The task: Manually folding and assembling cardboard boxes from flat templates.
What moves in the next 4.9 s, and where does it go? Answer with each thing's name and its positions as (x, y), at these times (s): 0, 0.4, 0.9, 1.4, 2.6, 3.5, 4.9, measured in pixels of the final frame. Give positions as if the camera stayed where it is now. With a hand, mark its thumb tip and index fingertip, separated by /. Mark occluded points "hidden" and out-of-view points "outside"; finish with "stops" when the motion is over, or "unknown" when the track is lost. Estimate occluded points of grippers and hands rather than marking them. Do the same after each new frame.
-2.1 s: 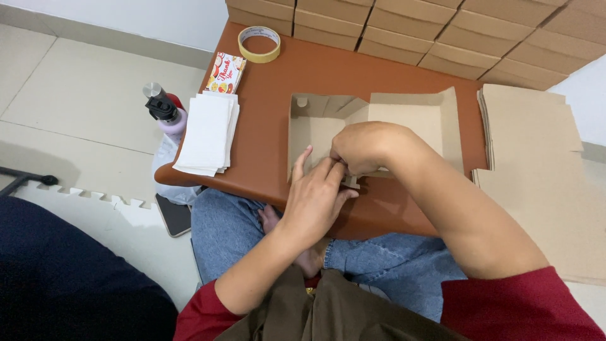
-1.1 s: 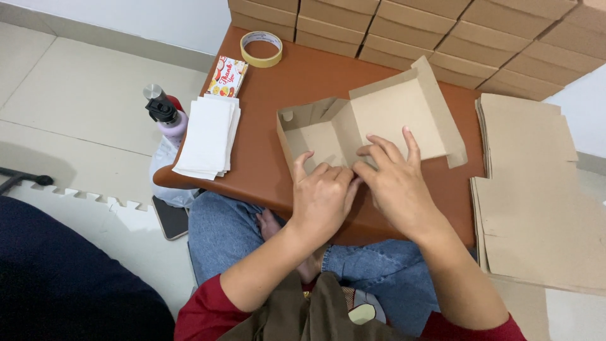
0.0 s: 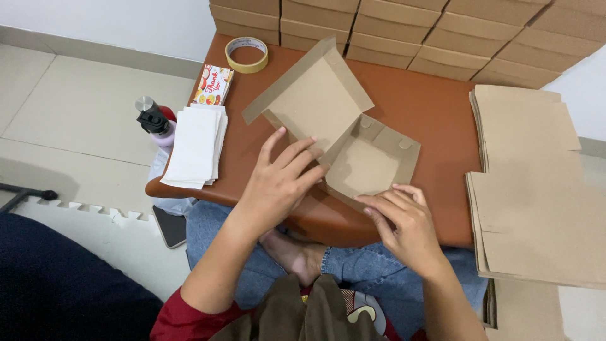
brown cardboard box with hinged lid: (339, 134) (339, 139) (339, 150) (341, 154) (340, 150) (333, 152) (345, 147)
left hand: (322, 175)/(320, 171) (347, 188)/(343, 187) (345, 189)/(343, 187) (346, 184)/(340, 183) (350, 181)/(351, 178) (347, 204)/(347, 180) (288, 202)/(288, 200)
right hand: (367, 209)/(357, 201) (378, 202)/(364, 195) (341, 202)/(340, 210) (348, 196)/(344, 210) (355, 190)/(353, 202) (357, 180)/(347, 172) (319, 193)/(314, 194)

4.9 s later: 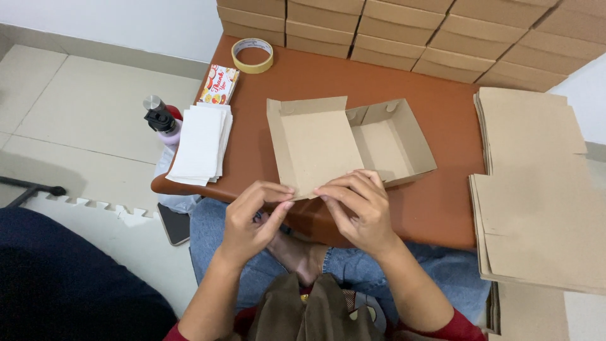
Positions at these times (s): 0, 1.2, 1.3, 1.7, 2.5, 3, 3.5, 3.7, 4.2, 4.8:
brown cardboard box with hinged lid: (348, 148) (353, 150) (353, 150) (355, 146) (353, 158) (363, 170) (374, 158) (374, 154) (373, 146) (372, 143)
left hand: (292, 201)/(292, 199) (302, 189)/(306, 190) (303, 188)/(305, 190) (309, 197)/(310, 191) (317, 225)/(319, 173) (339, 234)/(338, 228) (379, 209)/(381, 209) (384, 210)/(386, 211) (387, 205)/(384, 211) (386, 203)/(382, 209)
right hand: (322, 193)/(317, 193) (316, 197)/(315, 206) (314, 196)/(314, 205) (317, 190)/(318, 201) (346, 214)/(339, 218) (456, 195)/(434, 186) (395, 226)/(403, 231) (412, 214)/(420, 220) (408, 204)/(398, 200) (402, 203)/(392, 201)

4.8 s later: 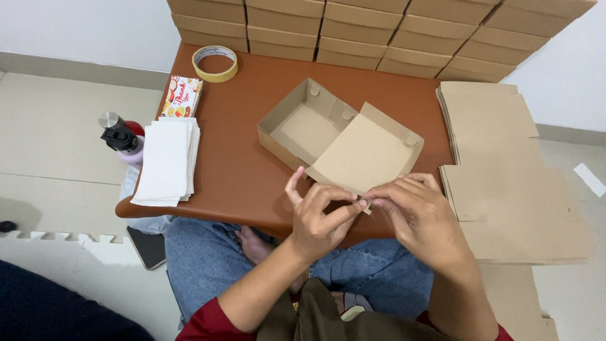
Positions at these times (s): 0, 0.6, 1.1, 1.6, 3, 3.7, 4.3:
brown cardboard box with hinged lid: (343, 143) (345, 144) (334, 137) (344, 137) (330, 126) stops
left hand: (362, 201)/(359, 207) (368, 210)/(367, 198) (364, 187)/(363, 188) (298, 212)/(281, 187) (148, 202)/(145, 198) (144, 197)/(141, 193) (155, 193)/(125, 173)
right hand: (377, 200)/(367, 198) (381, 197)/(371, 194) (383, 191)/(380, 189) (422, 147)/(410, 151) (184, 196)/(174, 189) (170, 187)/(172, 186) (166, 173)/(166, 173)

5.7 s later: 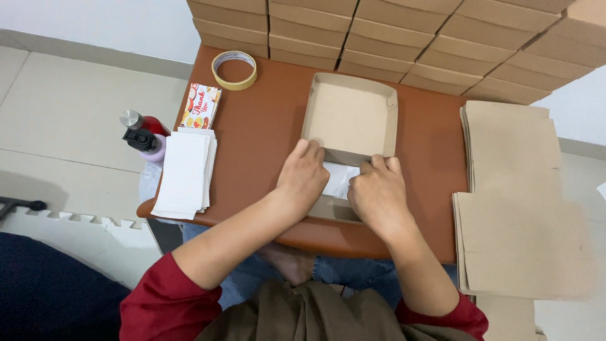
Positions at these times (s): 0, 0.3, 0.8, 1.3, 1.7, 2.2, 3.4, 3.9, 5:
brown cardboard box with hinged lid: (347, 147) (347, 147) (339, 150) (346, 158) (340, 192) (334, 197) (331, 195) (341, 195) outside
left hand: (311, 169)/(313, 171) (308, 151)/(302, 147) (304, 132)/(297, 133) (291, 147)/(294, 144) (285, 176)/(303, 153) (287, 231)/(297, 203) (284, 226)/(295, 208) (297, 224)/(303, 201) outside
right hand: (353, 185)/(358, 188) (378, 166)/(379, 164) (386, 147)/(384, 140) (387, 167)/(383, 153) (380, 198)/(379, 167) (367, 240)/(366, 208) (372, 237)/(368, 209) (361, 240)/(373, 215) outside

